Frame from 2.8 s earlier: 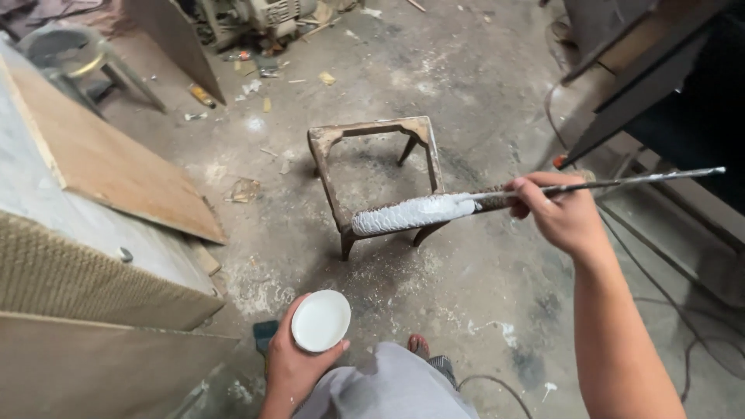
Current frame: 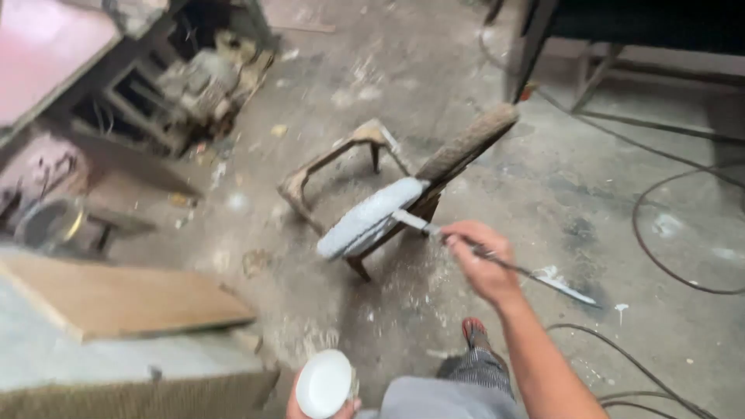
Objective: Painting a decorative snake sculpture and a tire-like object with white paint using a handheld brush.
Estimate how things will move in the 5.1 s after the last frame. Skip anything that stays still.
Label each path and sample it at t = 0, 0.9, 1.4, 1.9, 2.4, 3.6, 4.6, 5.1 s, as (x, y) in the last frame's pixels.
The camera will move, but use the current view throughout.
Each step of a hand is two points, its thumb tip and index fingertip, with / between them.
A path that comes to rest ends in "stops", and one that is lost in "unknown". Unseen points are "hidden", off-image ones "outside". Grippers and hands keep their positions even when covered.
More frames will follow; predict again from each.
paper cup of white paint: (326, 384) (404, 310) (398, 298) (413, 273) (401, 286) (321, 379) (289, 276) (267, 255)
long thin paintbrush: (491, 256) (504, 213) (500, 215) (519, 205) (481, 226) (383, 281) (433, 251) (393, 320)
left hand: (359, 395)/(317, 360) (436, 317)/(383, 298) (429, 301)/(380, 286) (433, 287)/(383, 260) (419, 302)/(371, 273) (346, 394)/(307, 359) (308, 296)/(281, 260) (282, 281)/(268, 234)
right hand: (450, 234)/(441, 233) (470, 206)/(457, 205) (466, 211)/(450, 208) (463, 235)/(464, 237) (424, 269)/(424, 270) (337, 261)/(342, 256) (409, 232)/(408, 233) (379, 286)/(374, 285)

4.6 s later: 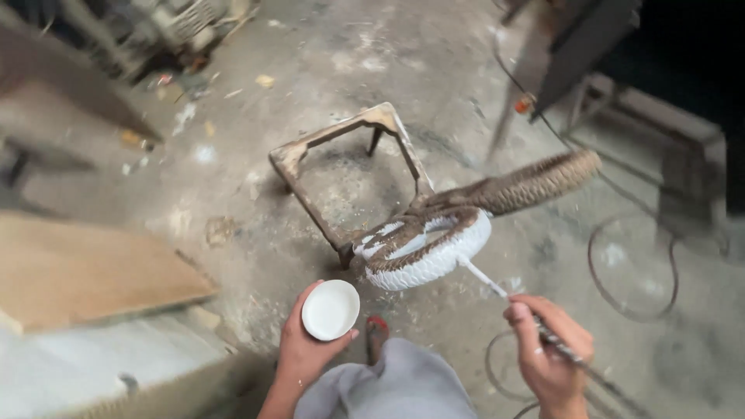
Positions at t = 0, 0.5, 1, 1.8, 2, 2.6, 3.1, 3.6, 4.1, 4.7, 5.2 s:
paper cup of white paint: (331, 310) (316, 289) (317, 324) (340, 380) (344, 387) (352, 397) (368, 409) (366, 410) outside (365, 415) (336, 387)
long thin paintbrush: (552, 339) (479, 395) (498, 355) (502, 391) (520, 391) (515, 375) (524, 379) (486, 394) (477, 399) (467, 391) (504, 394)
left hand: (354, 337)/(321, 288) (334, 323)/(317, 262) (341, 359)/(317, 299) (367, 412)/(330, 353) (372, 416)/(332, 357) outside/(334, 366) outside/(363, 378) outside/(356, 379) outside/(362, 387) outside/(354, 383) outside/(333, 356)
right hand: (520, 308)/(512, 305) (461, 352)/(451, 347) (478, 323)/(467, 314) (482, 349)/(479, 335) (493, 342)/(489, 327) (491, 337)/(489, 322) (500, 337)/(494, 325) (462, 352)/(458, 340) (452, 355)/(446, 345) (444, 354)/(440, 340) (467, 351)/(458, 337)

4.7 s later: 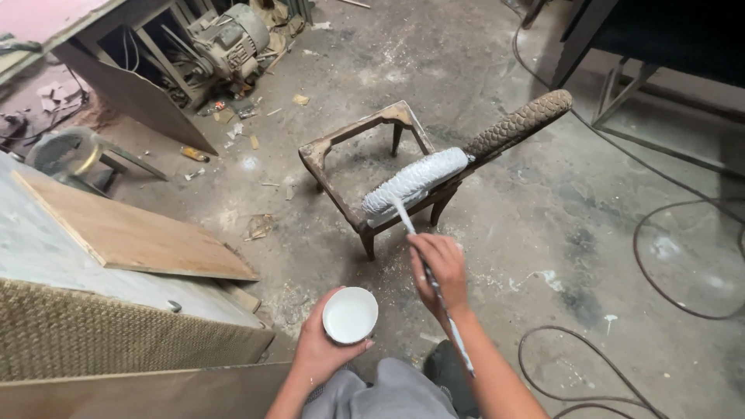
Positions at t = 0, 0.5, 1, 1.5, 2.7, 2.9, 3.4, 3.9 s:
paper cup of white paint: (350, 315) (327, 293) (300, 281) (285, 277) (310, 276) (311, 271) (302, 266) (301, 264)
long thin paintbrush: (433, 284) (457, 272) (456, 247) (497, 240) (391, 294) (388, 278) (377, 285) (374, 287)
left hand: (369, 344)/(343, 291) (340, 321)/(326, 269) (309, 308)/(303, 260) (292, 304)/(288, 258) (316, 304)/(312, 256) (314, 298)/(312, 251) (306, 293)/(306, 247) (305, 291)/(304, 246)
right hand: (413, 253)/(409, 241) (426, 238)/(420, 231) (407, 204)/(405, 205) (456, 205)/(449, 203) (372, 251)/(374, 242) (376, 241)/(377, 233) (366, 247)/(367, 235) (364, 247)/(366, 237)

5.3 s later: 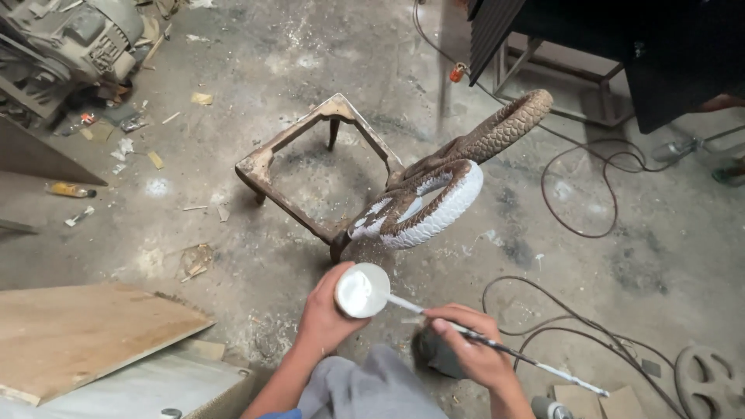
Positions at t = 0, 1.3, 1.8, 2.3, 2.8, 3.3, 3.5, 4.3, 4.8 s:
paper cup of white paint: (362, 291) (324, 288) (329, 291) (317, 286) (315, 290) (325, 295) (333, 299) (362, 324) (375, 338)
long thin paintbrush: (495, 345) (405, 336) (411, 345) (411, 344) (418, 342) (483, 341) (493, 328) (485, 293) (460, 283)
left hand: (370, 318)/(351, 265) (340, 313)/(318, 268) (345, 317)/(323, 271) (338, 314)/(311, 263) (335, 317)/(310, 272) (346, 322)/(319, 275) (355, 327)/(326, 281) (392, 346)/(347, 306) (404, 356)/(359, 320)
right hand: (434, 322)/(422, 316) (395, 301)/(396, 277) (402, 312)/(401, 286) (399, 311)/(400, 289) (403, 310)/(404, 289) (459, 307)/(449, 284) (470, 296)/(460, 274) (472, 271)/(452, 261) (449, 266)/(431, 259)

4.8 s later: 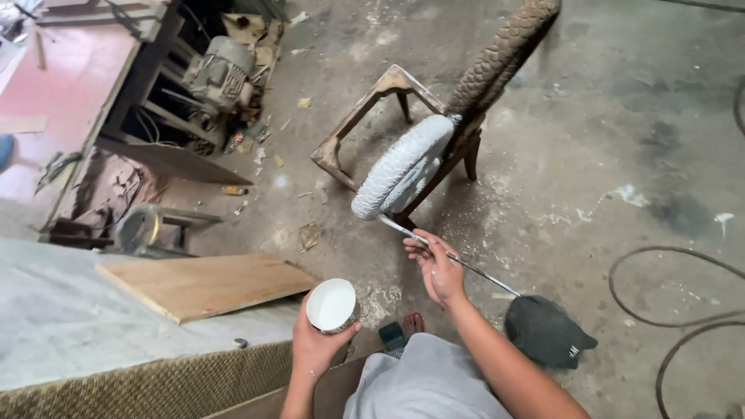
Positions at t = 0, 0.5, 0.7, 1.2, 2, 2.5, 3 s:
paper cup of white paint: (333, 306) (334, 314) (333, 319) (343, 319) (423, 306) (443, 316) (454, 310)
long thin paintbrush: (448, 256) (452, 261) (441, 269) (445, 275) (616, 372) (624, 410) (614, 392)
left hand: (357, 325)/(324, 290) (361, 332)/(322, 297) (361, 336)/(321, 300) (371, 336)/(331, 303) (440, 331)/(419, 284) (463, 341)/(440, 290) (465, 334)/(450, 283)
right hand: (431, 238)/(415, 232) (425, 242)/(414, 231) (417, 251)/(407, 239) (423, 259)/(410, 249) (595, 340)/(585, 333) (604, 368)/(586, 369) (595, 355)/(584, 349)

